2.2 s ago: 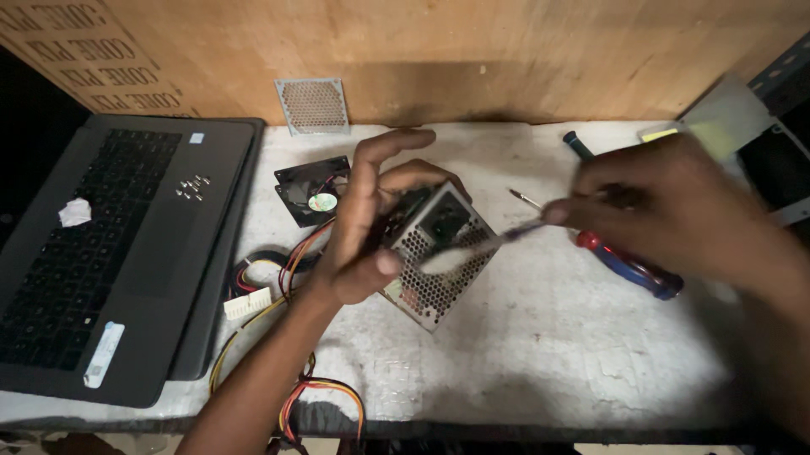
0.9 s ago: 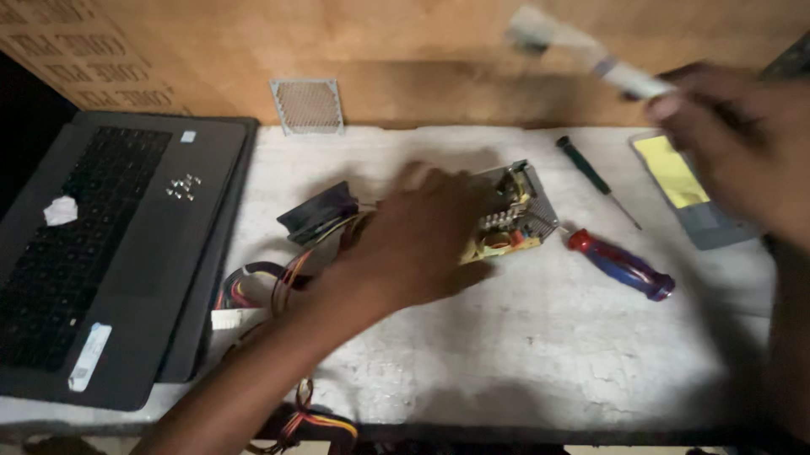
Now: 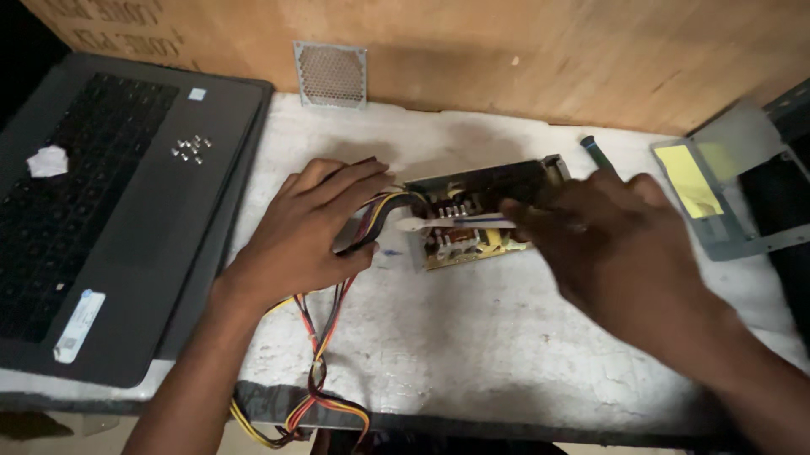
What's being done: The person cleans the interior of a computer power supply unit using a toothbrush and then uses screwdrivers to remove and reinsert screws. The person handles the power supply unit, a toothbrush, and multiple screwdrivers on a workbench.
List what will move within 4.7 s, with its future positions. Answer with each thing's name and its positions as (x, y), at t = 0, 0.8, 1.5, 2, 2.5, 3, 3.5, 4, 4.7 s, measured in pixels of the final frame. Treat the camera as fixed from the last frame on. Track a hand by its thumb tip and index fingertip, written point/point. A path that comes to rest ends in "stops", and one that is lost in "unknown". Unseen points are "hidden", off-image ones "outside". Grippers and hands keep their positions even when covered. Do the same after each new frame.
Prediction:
open power supply unit with cables: (481, 215) (426, 230) (482, 213) (482, 213) (482, 213) (500, 207) (481, 215) stops
white and blue toothbrush: (481, 222) (550, 170) (606, 128) (573, 169) stops
black cooling fan: hidden hidden (363, 174) (366, 187) (375, 184) (350, 187) stops
small silver screw: hidden hidden hidden hidden hidden hidden hidden (163, 150) (283, 174)
left hand: (371, 253)/(389, 181) (369, 254)/(389, 179) (371, 255)/(380, 185) (351, 222)/(346, 173) (365, 227)/(360, 172) (499, 239)/(473, 163) (302, 170)/(305, 125) (147, 163)/(143, 140) (308, 161)/(306, 144)
right hand: (547, 247)/(519, 217) (490, 226)/(489, 211) (672, 169)/(655, 134) (609, 209)/(608, 188) (586, 213)/(584, 188) (535, 242)/(551, 186) (535, 258)/(560, 179) (552, 258)/(562, 180) (623, 278)/(636, 241)

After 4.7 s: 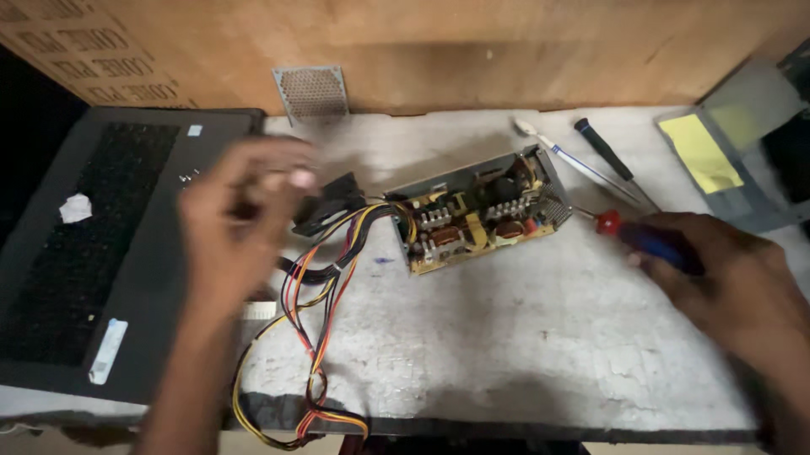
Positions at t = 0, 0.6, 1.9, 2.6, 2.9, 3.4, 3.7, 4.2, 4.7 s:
open power supply unit with cables: (476, 212) (476, 212) (476, 212) (480, 205) (483, 214) (456, 213) stops
red and blue screwdriver: (639, 236) (683, 216) (628, 225) (674, 210) (588, 212) (496, 223) (492, 223) (491, 225) (507, 220)
small silver screw: (287, 192) (410, 205) (429, 215) (474, 233) (440, 278) hidden hidden hidden hidden
left hand: (299, 180)/(295, 164) (406, 209)/(408, 201) (424, 223)/(425, 209) (419, 270)/(410, 176) (415, 277)/(408, 185) (419, 278)/(410, 186) (421, 279)/(411, 186) (419, 281)/(410, 188) (419, 281)/(417, 188)
right hand: (644, 263)/(656, 221) (774, 227)/(749, 196) (683, 240)/(719, 214) (736, 214)/(771, 180) (600, 216)/(658, 154) (506, 249)/(525, 168) (498, 255)/(509, 172) (491, 256)/(505, 173) (503, 247)/(524, 167)

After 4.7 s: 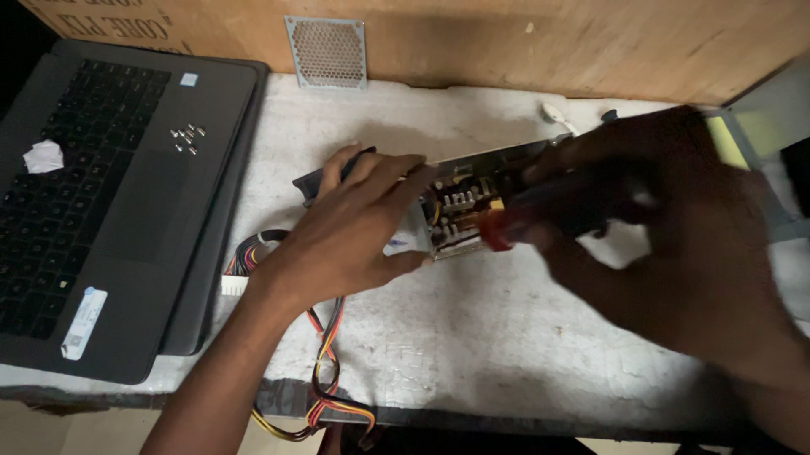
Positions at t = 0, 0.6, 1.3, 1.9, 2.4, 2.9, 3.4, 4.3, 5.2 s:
open power supply unit with cables: (473, 198) (503, 202) (503, 202) (503, 202) (503, 202) (503, 202) (503, 202) (473, 195) (473, 176)
red and blue screwdriver: (544, 211) (676, 145) (672, 161) (663, 165) (660, 163) (657, 162) (658, 147) (539, 214) (494, 219)
left hand: (424, 266)/(431, 168) (448, 215)/(435, 180) (423, 196)/(422, 180) (419, 186)/(425, 177) (416, 185)/(421, 174) (416, 184)/(421, 174) (414, 181)/(407, 142) (432, 230)/(438, 163) (446, 252)/(464, 197)
right hand: (530, 239)/(567, 156) (753, 130)/(749, 99) (740, 139)/(735, 102) (722, 170)/(734, 127) (701, 183)/(727, 134) (661, 197)/(695, 147) (630, 195)/(681, 136) (519, 233)/(571, 160) (484, 250)/(518, 183)

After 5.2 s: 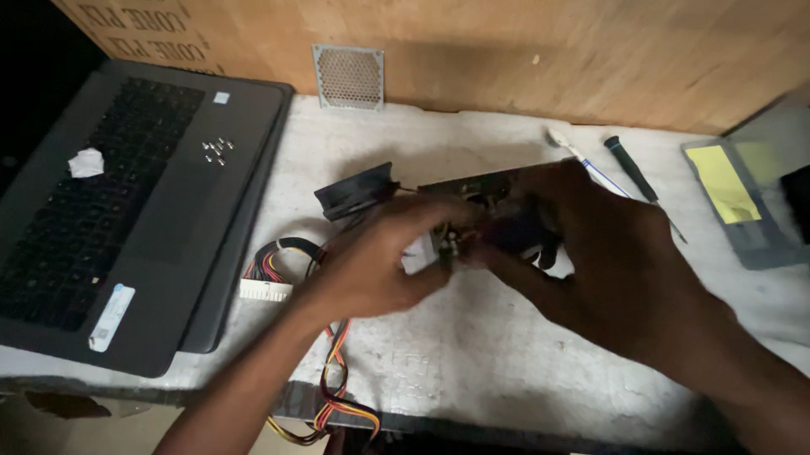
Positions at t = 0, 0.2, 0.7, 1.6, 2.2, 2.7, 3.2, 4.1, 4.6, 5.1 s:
open power supply unit with cables: (481, 193) (476, 189) (476, 189) (476, 189) (502, 225) (479, 251) (488, 238) (488, 241) (501, 227) (506, 217)
red and blue screwdriver: (500, 235) (487, 233) (477, 235) (465, 219) (458, 212) (458, 215) (466, 203) (471, 201) (467, 184) (466, 137)
black cooling fan: (356, 192) (356, 192) (356, 192) (356, 192) (356, 192) (356, 192) (356, 192) (356, 192) (350, 143) (346, 135)
left hand: (453, 266)/(471, 214) (467, 268)/(468, 216) (458, 277)/(461, 233) (450, 257)/(456, 216) (433, 277)/(435, 196) (434, 271)/(434, 195) (290, 390)/(93, 279) (425, 279)/(423, 182) (431, 253)/(439, 180) (430, 235)/(446, 182)
right hand: (490, 264)/(523, 202) (464, 261)/(491, 185) (474, 264)/(466, 193) (480, 249)/(446, 169) (433, 231)/(457, 149) (457, 222)/(480, 168) (471, 189)/(492, 140) (471, 201)/(484, 140) (498, 170)/(485, 109) (491, 93)/(479, 54)

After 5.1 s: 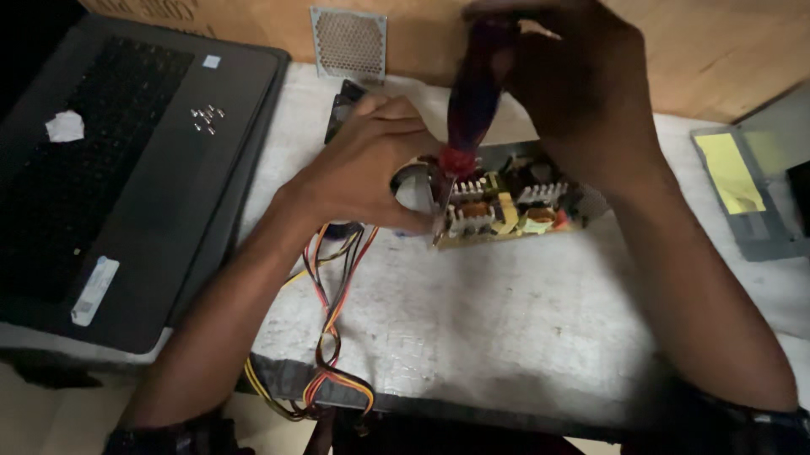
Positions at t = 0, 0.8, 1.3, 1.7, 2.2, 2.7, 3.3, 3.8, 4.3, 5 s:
open power supply unit with cables: (506, 200) (504, 214) (512, 187) (509, 190) (499, 219) (526, 228) (511, 209) stops
red and blue screwdriver: (471, 114) (481, 168) (474, 97) (463, 106) (457, 171) (455, 210) (449, 215) (444, 202) (466, 195) (450, 224)
black cooling fan: (344, 107) (325, 158) (324, 111) (323, 109) (327, 129) (347, 152) stops
left hand: (428, 216)/(447, 162) (432, 256)/(437, 169) (430, 228)/(430, 159) (430, 221)/(424, 161) (428, 242)/(429, 172) (464, 280)/(477, 183) (452, 244)/(457, 187) (434, 242)/(460, 193) (446, 253)/(446, 201) (432, 254)/(449, 215)
right hand: (499, 68)/(489, 24) (521, 149)/(514, 86) (532, 47)/(536, 5) (504, 59)/(514, 18) (478, 159)/(487, 94) (499, 225)/(485, 174) (476, 230)/(438, 164) (425, 246)/(423, 132) (444, 242)/(460, 153) (466, 245)/(424, 170)

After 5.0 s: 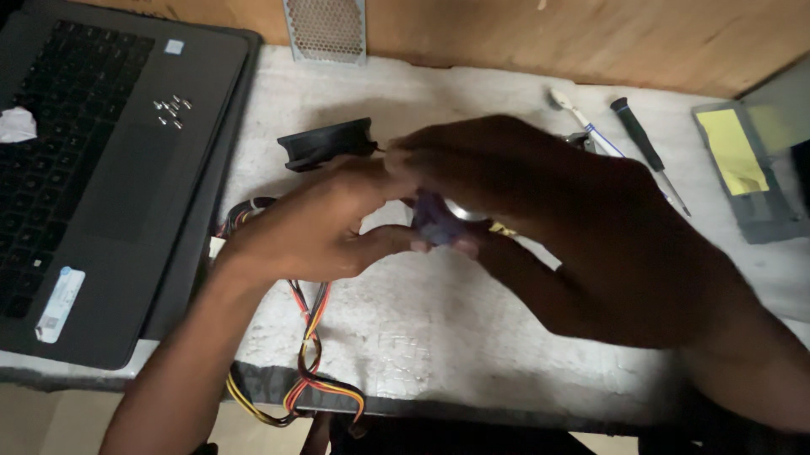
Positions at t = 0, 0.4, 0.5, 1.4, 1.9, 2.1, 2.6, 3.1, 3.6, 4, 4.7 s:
open power supply unit with cables: (502, 230) (502, 230) (502, 230) (502, 230) (502, 230) (502, 230) (502, 230) (502, 230) (506, 210) (512, 198) (503, 152)
red and blue screwdriver: (440, 217) (434, 185) (437, 176) (434, 206) (446, 184) (434, 200) (441, 190) (448, 195) (438, 202) (455, 176) (722, 67)
black cooling fan: (327, 144) (327, 144) (327, 144) (327, 144) (327, 144) (327, 144) (327, 144) (327, 144) (327, 144) (298, 122) (320, 144)
left hand: (423, 247)/(439, 206) (452, 245)/(445, 164) (451, 235)/(446, 160) (444, 241)/(439, 152) (415, 228)/(436, 185) (415, 227)/(442, 182) (443, 236)/(427, 186) (431, 243)/(447, 174) (407, 240)/(411, 149) (416, 233)/(419, 138) (415, 152)/(393, 127)
right hand: (457, 242)/(407, 164) (435, 214)/(412, 123) (437, 212)/(420, 116) (460, 214)/(413, 154) (425, 243)/(434, 133) (459, 235)/(421, 156) (459, 220)/(446, 155) (441, 235)/(420, 144) (442, 226)/(425, 157) (431, 228)/(463, 161) (750, 84)/(783, 66)

